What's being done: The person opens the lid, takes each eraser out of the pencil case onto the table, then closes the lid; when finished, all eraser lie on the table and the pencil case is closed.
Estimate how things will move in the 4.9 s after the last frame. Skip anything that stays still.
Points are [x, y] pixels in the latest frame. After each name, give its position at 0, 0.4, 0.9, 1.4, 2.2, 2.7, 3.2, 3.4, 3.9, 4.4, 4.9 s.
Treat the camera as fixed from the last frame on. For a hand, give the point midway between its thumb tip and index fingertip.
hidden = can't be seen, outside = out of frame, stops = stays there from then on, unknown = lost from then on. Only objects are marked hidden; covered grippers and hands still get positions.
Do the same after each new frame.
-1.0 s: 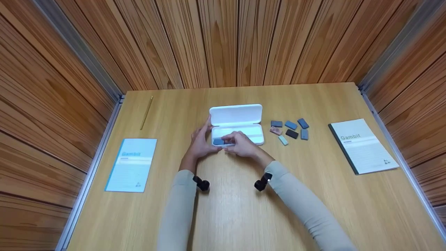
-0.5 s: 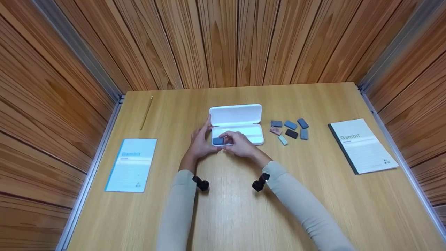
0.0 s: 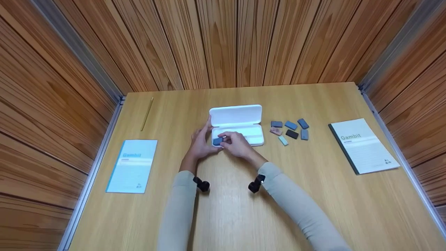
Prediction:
blue eraser: [218, 142] [218, 141] [223, 138] [238, 135] [267, 136] [269, 143] stops
right hand: [223, 141] [223, 141] [228, 138] [244, 135] [273, 135] [274, 140] [274, 139] [273, 135] [269, 121] [262, 110] [260, 112]

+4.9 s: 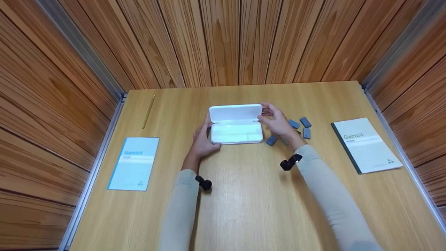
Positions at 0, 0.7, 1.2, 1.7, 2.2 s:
right hand: [262, 110] [259, 119] [257, 128] [256, 135] [256, 136]

